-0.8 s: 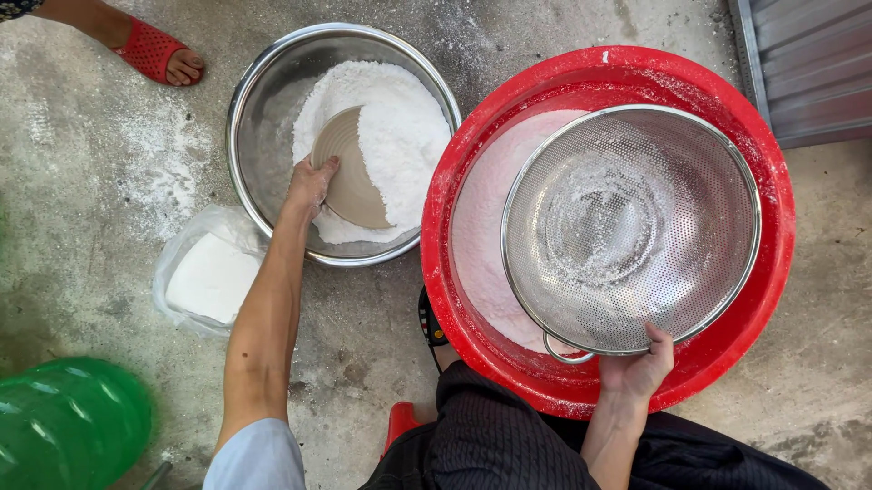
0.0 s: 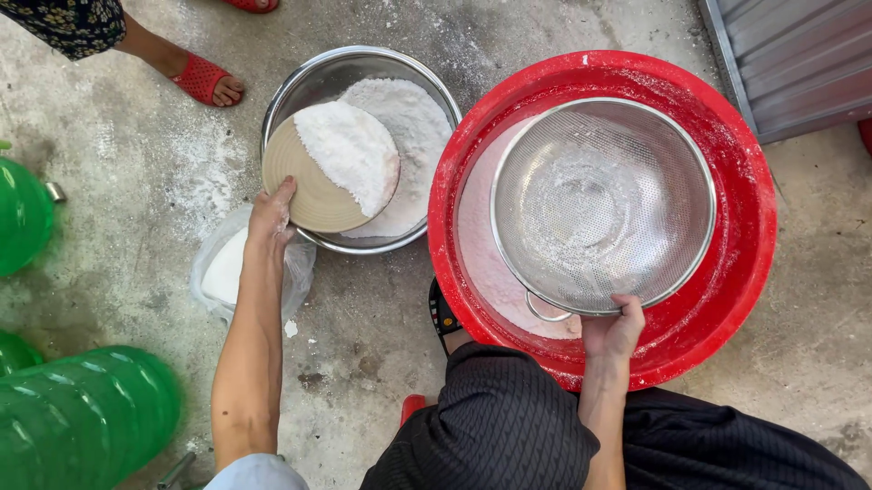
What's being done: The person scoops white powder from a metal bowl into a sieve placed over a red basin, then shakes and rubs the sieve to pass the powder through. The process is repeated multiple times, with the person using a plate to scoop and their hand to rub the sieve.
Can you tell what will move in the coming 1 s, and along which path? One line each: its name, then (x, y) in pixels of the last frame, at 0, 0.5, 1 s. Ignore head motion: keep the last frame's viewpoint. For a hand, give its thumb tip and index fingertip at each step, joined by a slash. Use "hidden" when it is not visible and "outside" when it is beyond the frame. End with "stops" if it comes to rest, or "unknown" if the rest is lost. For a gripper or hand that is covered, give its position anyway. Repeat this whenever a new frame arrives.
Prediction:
beige plate: (330, 167) (420, 156) (599, 166)
left hand: (291, 178)/(292, 176) (373, 152)/(365, 142) (585, 155)/(600, 126)

